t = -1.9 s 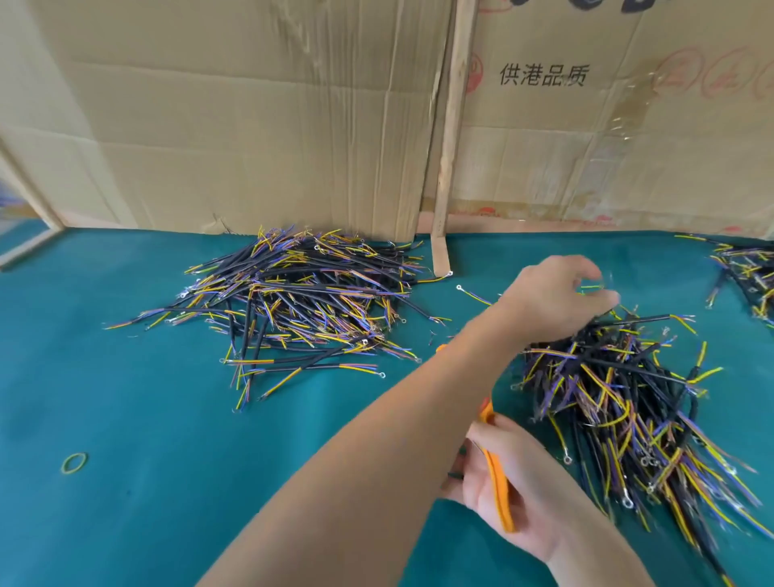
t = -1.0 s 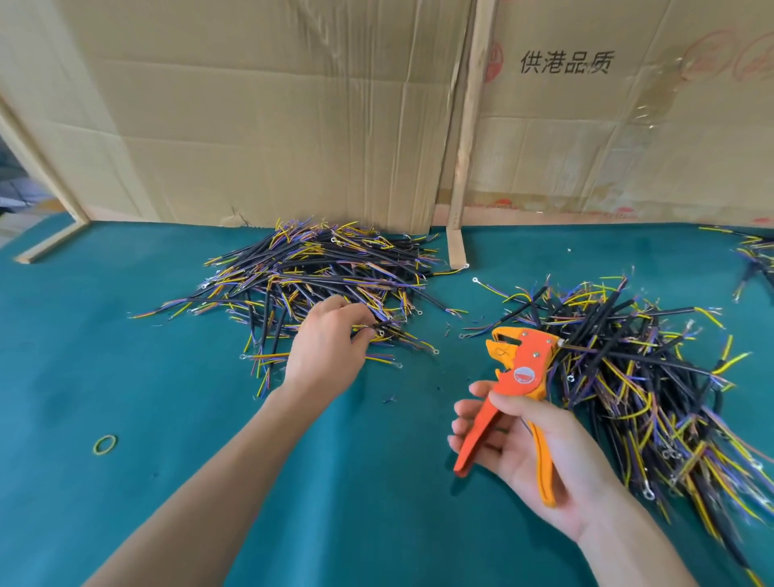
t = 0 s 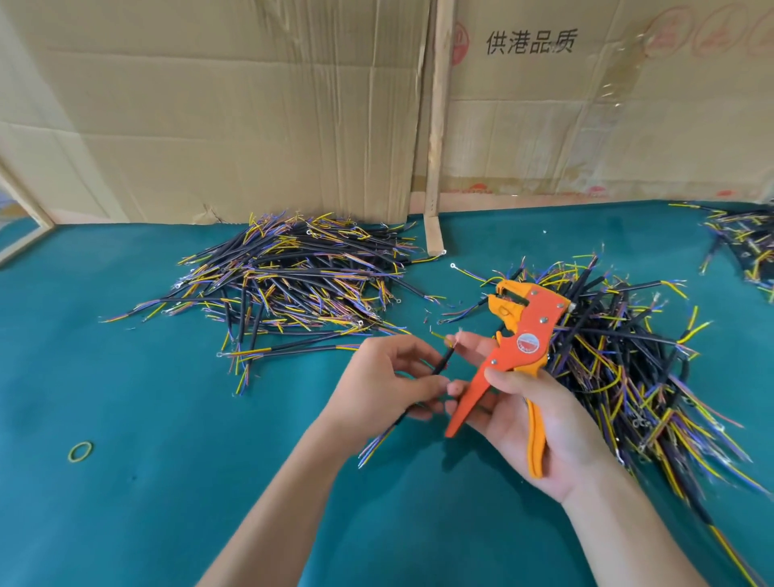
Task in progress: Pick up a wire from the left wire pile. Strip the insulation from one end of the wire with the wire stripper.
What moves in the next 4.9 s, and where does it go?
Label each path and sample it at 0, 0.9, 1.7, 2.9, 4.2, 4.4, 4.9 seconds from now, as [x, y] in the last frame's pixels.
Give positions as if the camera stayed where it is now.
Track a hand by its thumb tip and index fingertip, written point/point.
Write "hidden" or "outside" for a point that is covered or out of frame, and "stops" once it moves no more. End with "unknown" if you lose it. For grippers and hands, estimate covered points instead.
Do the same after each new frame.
orange wire stripper: [520, 357] [549, 352] [550, 351] [512, 358] [473, 388] stops
black sleeved wire with colored leads: [417, 393] [432, 380] [437, 384] [409, 376] [390, 356] stops
left hand: [445, 383]/[436, 372] [388, 436]/[377, 445] [398, 448]/[401, 429] [440, 347]/[441, 340] [414, 345]/[419, 340] stops
right hand: [484, 376]/[455, 344] [517, 358]/[481, 328] [519, 356]/[485, 329] [478, 377]/[445, 340] [438, 425]/[425, 411] [438, 418]/[436, 412] [440, 429]/[430, 410]

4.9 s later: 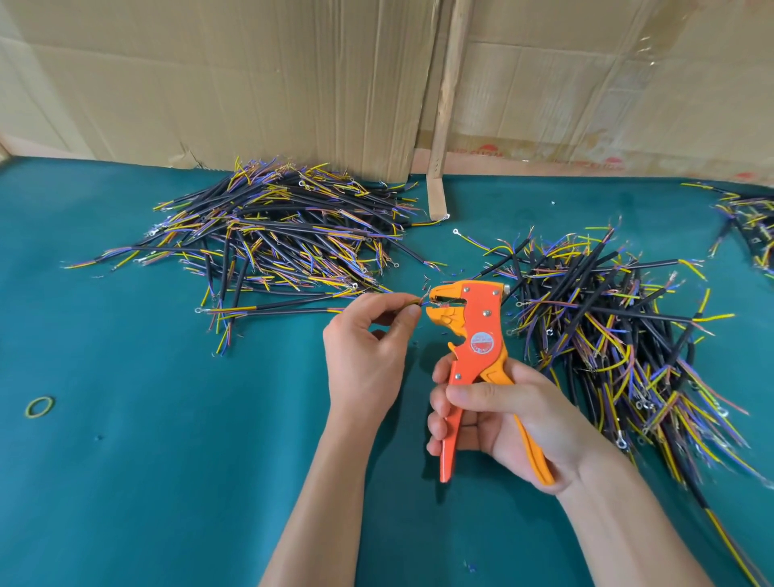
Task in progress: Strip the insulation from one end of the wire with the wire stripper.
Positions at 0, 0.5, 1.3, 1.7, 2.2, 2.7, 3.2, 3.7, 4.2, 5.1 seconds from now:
orange wire stripper: [479, 358] [484, 357] [496, 347] [512, 335] [512, 334] [540, 323] [485, 290] [497, 302] [502, 307] [497, 365]
black sleeved wire with colored leads: [386, 321] [389, 322] [389, 320] [404, 333] [413, 329] [410, 332] [409, 324] [411, 319] [401, 322] [401, 324]
left hand: [412, 310]/[422, 304] [417, 313]/[425, 306] [414, 310]/[424, 302] [429, 327]/[426, 299] [436, 323]/[452, 312] [435, 318]/[439, 320] [438, 315]/[438, 313] [444, 304]/[440, 321] [428, 304]/[426, 314] [427, 305]/[426, 316]
right hand: [442, 401]/[430, 380] [438, 392]/[444, 386] [449, 369]/[451, 368] [468, 360]/[449, 324] [472, 359]/[455, 326] [489, 348]/[481, 321] [445, 314]/[451, 301] [444, 318]/[457, 306] [457, 321]/[460, 307] [462, 404]/[450, 387]

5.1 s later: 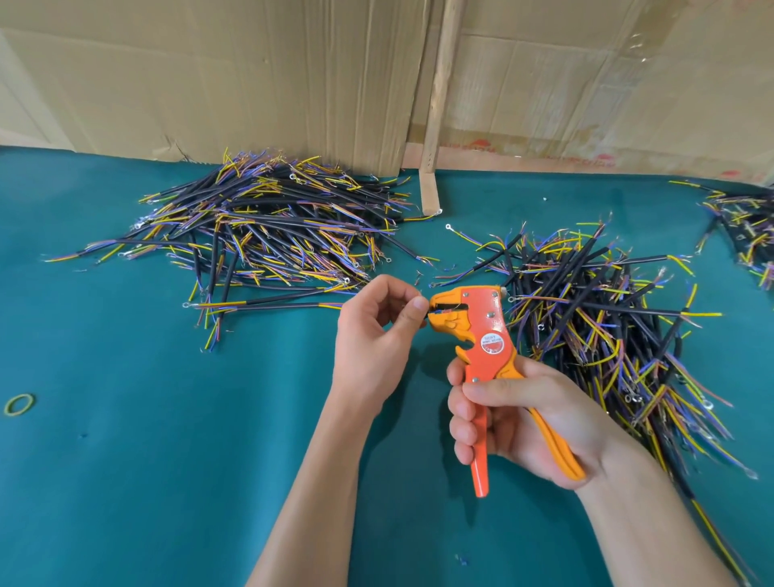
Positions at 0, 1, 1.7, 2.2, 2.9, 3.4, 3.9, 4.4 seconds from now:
orange wire stripper: [490, 359] [494, 356] [506, 348] [515, 330] [505, 336] [517, 331] [502, 336] [498, 335]
black sleeved wire with colored leads: [393, 318] [392, 319] [389, 318] [415, 323] [420, 329] [415, 330] [410, 321] [404, 321]
left hand: [420, 299]/[419, 311] [421, 300]/[417, 311] [417, 313]/[413, 298] [436, 322]/[436, 324] [443, 324]/[441, 327] [432, 312]/[445, 313] [437, 309]/[444, 310] [426, 303]/[434, 291]
right hand: [454, 398]/[442, 382] [445, 365]/[475, 387] [469, 377]/[447, 362] [473, 352]/[458, 325] [468, 362]/[459, 314] [478, 354]/[453, 308] [462, 364]/[452, 309] [462, 360]/[438, 311]

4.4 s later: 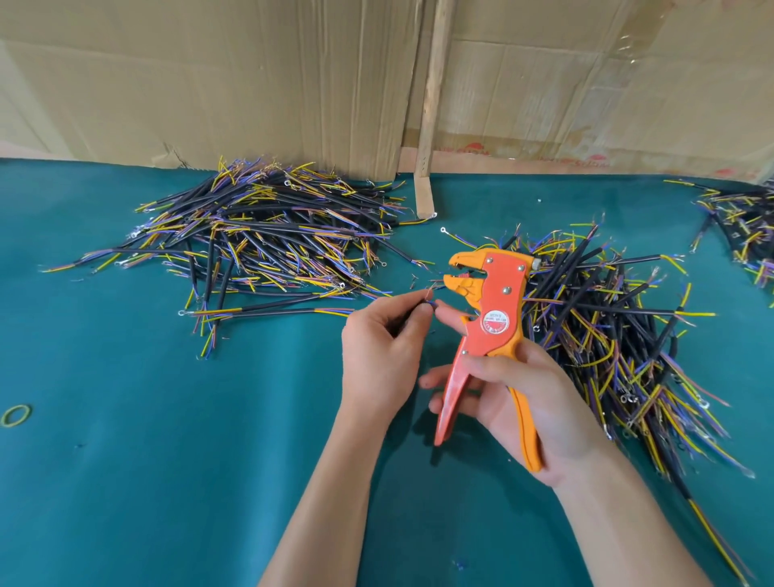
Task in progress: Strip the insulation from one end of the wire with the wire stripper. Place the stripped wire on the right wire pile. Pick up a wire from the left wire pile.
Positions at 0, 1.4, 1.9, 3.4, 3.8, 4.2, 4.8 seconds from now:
orange wire stripper: [491, 338] [498, 358] [499, 358] [481, 351] [488, 344] stops
black sleeved wire with colored leads: [399, 326] [386, 338] [386, 339] hidden hidden hidden hidden
left hand: [420, 307]/[429, 295] [407, 323]/[406, 332] [407, 325]/[405, 333] [465, 187]/[466, 189] [282, 207]/[293, 199] [286, 205]/[298, 197] [326, 113]/[324, 119]
right hand: [456, 363]/[432, 315] [463, 389]/[439, 379] [465, 374]/[443, 382] [494, 267]/[488, 267] [447, 375]/[429, 358] [449, 369]/[431, 353] [449, 364]/[428, 354]

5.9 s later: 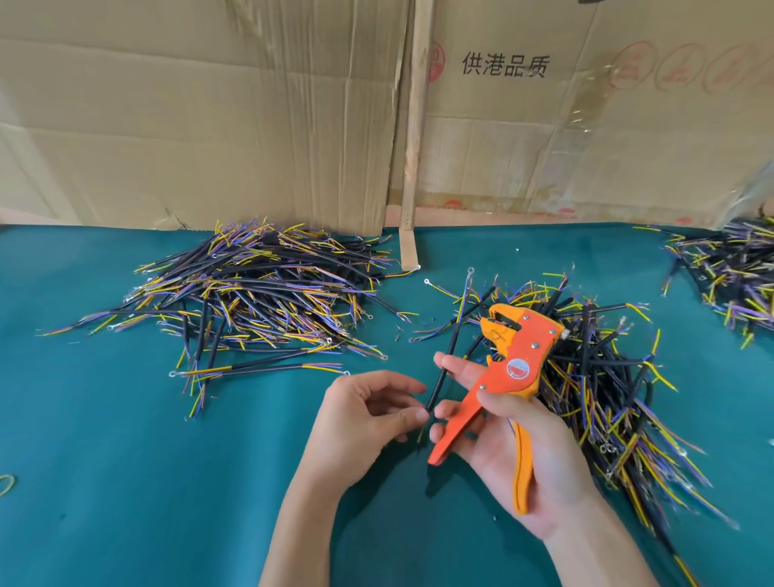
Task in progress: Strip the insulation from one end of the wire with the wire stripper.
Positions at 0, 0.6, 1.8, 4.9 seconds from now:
orange wire stripper: [508, 382] [528, 377] [465, 392] [461, 414]
black sleeved wire with colored leads: [447, 361] [461, 356] [363, 335] [363, 335]
left hand: [429, 415]/[423, 393] [406, 389]/[417, 397] [274, 281]/[289, 271] [306, 332]/[298, 340]
right hand: [472, 389]/[439, 364] [506, 388]/[452, 358] [435, 414]/[399, 386] [438, 447]/[397, 417]

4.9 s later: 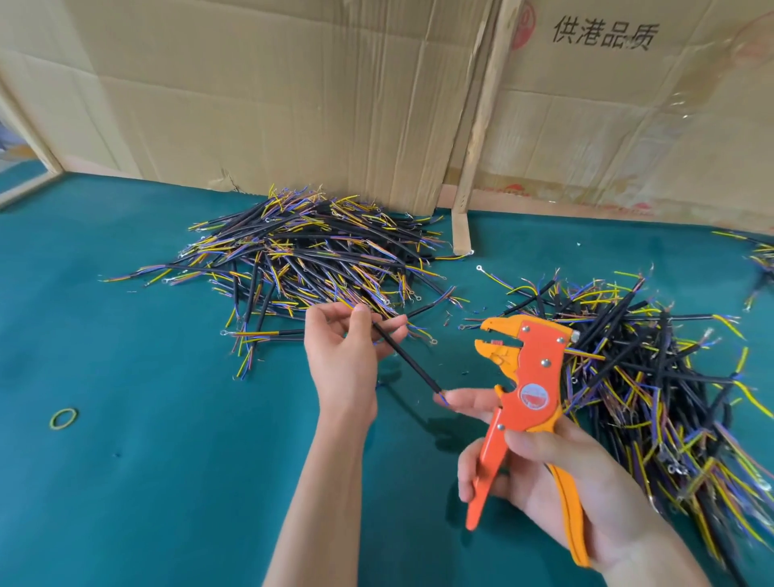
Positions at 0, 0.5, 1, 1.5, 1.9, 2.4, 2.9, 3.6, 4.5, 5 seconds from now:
orange wire stripper: [528, 411] [563, 398] [599, 384] [628, 386] [610, 385] [589, 388] [570, 390] [544, 408] [547, 407] [550, 407]
black sleeved wire with colored leads: [393, 345] [397, 350] [455, 343] [458, 358] [459, 357] [470, 391] [440, 354] [432, 351] stops
left hand: [358, 306]/[350, 313] [361, 312]/[350, 313] [465, 351]/[496, 336] [481, 352]/[492, 352] [481, 352]/[496, 342] [503, 353]/[526, 354] [478, 343]/[480, 327] [471, 345]/[480, 329] stops

